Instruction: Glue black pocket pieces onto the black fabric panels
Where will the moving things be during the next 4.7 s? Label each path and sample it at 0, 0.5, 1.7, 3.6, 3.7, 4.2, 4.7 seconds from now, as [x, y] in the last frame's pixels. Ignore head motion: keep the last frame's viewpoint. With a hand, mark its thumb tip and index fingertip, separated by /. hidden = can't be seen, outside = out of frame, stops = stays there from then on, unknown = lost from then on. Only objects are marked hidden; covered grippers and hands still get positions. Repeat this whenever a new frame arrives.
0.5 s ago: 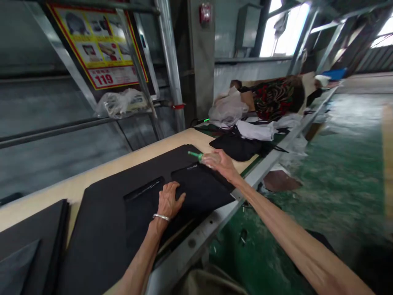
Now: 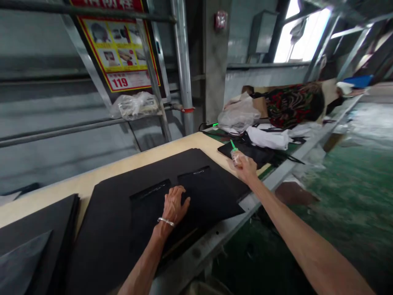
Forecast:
glue bottle with green nozzle: [237, 157] [236, 161] [233, 164] stops
black fabric pocket piece: [149, 216] [149, 216] [154, 217] [148, 225] [137, 230] [132, 231] [131, 231]
left hand: [187, 198]/[187, 193] [180, 191]/[183, 190] [156, 239]/[161, 239] outside outside outside outside
right hand: [241, 154]/[241, 157] [238, 164]/[242, 162] [175, 185]/[175, 185] unknown

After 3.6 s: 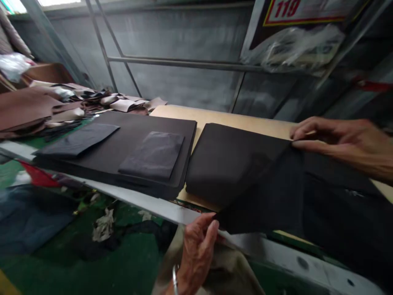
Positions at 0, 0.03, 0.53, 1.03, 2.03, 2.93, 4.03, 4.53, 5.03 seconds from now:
black fabric pocket piece: [270, 197] [266, 194] [236, 182] [231, 181] [230, 181] [229, 179] [234, 178] [229, 176] [229, 175]
left hand: [219, 220]/[222, 219] [217, 219]/[220, 216] [204, 219]/[198, 202] [206, 218]/[199, 197] [204, 211]/[201, 192] [203, 214]/[206, 200] [217, 152]/[222, 151] [218, 154]/[225, 150] [218, 156]/[227, 151]

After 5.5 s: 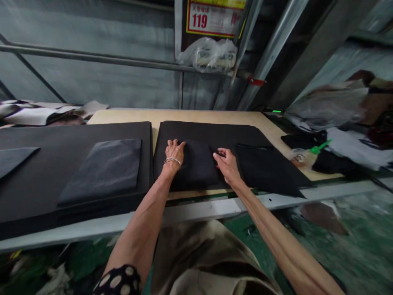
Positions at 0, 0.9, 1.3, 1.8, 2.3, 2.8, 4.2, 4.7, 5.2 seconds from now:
black fabric pocket piece: [196, 164] [194, 167] [193, 167] [193, 171] [196, 166] stops
left hand: [181, 148]/[186, 143] [195, 151]/[185, 144] [196, 153]/[186, 144] [186, 150]/[186, 142] [188, 150]/[189, 142] [189, 150]/[189, 143] [187, 150]/[182, 144] [185, 160]/[179, 148] [187, 162]/[183, 150]
right hand: [213, 152]/[217, 149] [215, 178]/[212, 169] [215, 170]/[213, 170] [180, 143]/[184, 140] [206, 137]/[206, 130] [204, 142]/[200, 133] [191, 167]/[194, 155] [191, 167]/[193, 155] [189, 149]/[189, 143]

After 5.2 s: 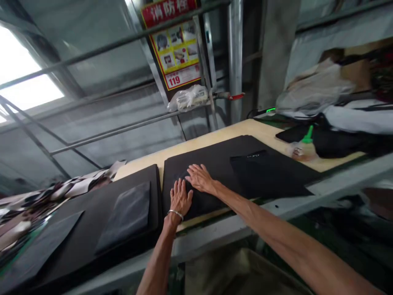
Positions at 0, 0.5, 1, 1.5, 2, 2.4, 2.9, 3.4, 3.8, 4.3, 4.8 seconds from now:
black fabric pocket piece: [266, 173] [266, 173] [266, 173] [270, 182] [266, 186] [268, 191] [287, 128] [273, 169] [275, 170] [273, 168] [272, 169]
left hand: [188, 190]/[184, 181] [184, 178]/[185, 173] [182, 173]/[177, 167] [272, 162]/[282, 160] [270, 160]/[280, 160] [269, 159]/[274, 163] [259, 119]/[265, 119] [243, 161]/[247, 160] [243, 163]/[248, 163] [241, 163]/[246, 163] [239, 163]/[245, 162]
right hand: [186, 179]/[186, 173] [185, 185]/[184, 174] [226, 163]/[227, 155] [310, 193]/[312, 204] [307, 194]/[308, 201] [316, 192]/[312, 196] [319, 147]/[307, 147] [278, 187]/[271, 185] [277, 191]/[271, 191] stops

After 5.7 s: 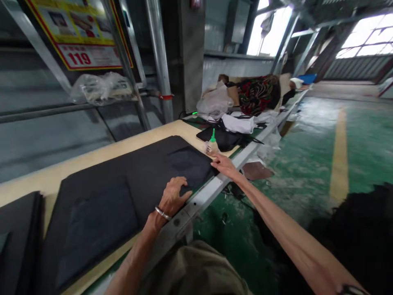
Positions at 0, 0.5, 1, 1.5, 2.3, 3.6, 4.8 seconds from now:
black fabric pocket piece: [190, 166] [186, 167] [187, 166] [186, 166] [185, 166] [183, 167] [184, 178]
left hand: [189, 191]/[187, 186] [183, 188]/[184, 189] [183, 188]/[184, 189] [178, 188]/[184, 189] [183, 189]/[186, 188] [169, 170]/[168, 167] [193, 155]/[193, 152]
right hand: [212, 163]/[209, 156] [208, 166]/[206, 159] [208, 165]/[205, 159] [207, 165]/[206, 158] [208, 165]/[207, 158] [180, 180]/[181, 167] [182, 181]/[180, 168]

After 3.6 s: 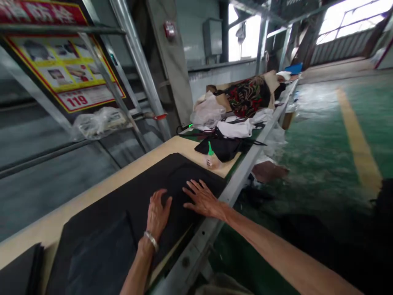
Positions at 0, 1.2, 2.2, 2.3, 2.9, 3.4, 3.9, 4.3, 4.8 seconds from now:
black fabric pocket piece: [184, 190] [188, 201] [186, 187] [185, 187] [187, 192] stops
left hand: [170, 197]/[168, 193] [193, 173]/[193, 171] [182, 168]/[182, 166] [182, 168]/[182, 165] [189, 170]/[184, 164] [189, 186]/[182, 180] [179, 188]/[173, 181] stops
right hand: [183, 206]/[183, 190] [185, 207]/[182, 192] [186, 206]/[183, 190] [186, 206]/[183, 191] [185, 205]/[183, 191] [186, 204]/[184, 190] [186, 204]/[183, 189] [190, 178]/[187, 174] [176, 178]/[179, 170]

